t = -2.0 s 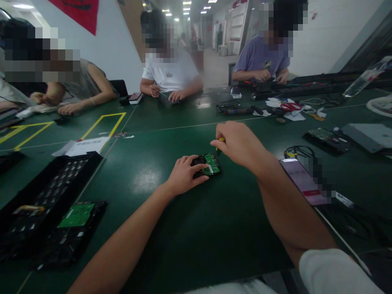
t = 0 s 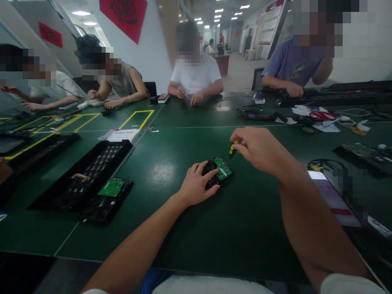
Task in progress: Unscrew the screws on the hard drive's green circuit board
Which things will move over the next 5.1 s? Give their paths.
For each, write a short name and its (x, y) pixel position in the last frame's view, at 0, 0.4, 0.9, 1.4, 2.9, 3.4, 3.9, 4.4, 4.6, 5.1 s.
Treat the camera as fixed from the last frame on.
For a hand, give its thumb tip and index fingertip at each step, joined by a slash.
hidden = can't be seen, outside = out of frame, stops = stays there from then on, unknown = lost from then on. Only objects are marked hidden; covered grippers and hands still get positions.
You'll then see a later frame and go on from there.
right hand: (237, 145)/(232, 144) (237, 145)/(233, 144) (237, 146)/(233, 146) (236, 145)/(233, 145) (235, 144)/(234, 143) (232, 143)/(232, 143) (235, 145)/(231, 144) (232, 140)/(233, 143) (230, 138)/(230, 142) (233, 142)/(232, 142)

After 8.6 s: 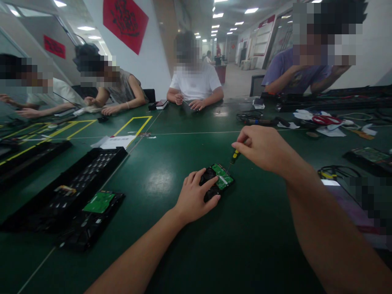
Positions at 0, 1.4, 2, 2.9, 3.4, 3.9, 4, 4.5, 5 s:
right hand: (235, 144)/(238, 145) (233, 146)/(229, 147) (231, 143)/(228, 145) (233, 142)/(228, 144) (232, 144)/(232, 145) (232, 143)/(231, 146) (232, 143)/(234, 146) (231, 145)/(225, 147) (232, 145)/(231, 148)

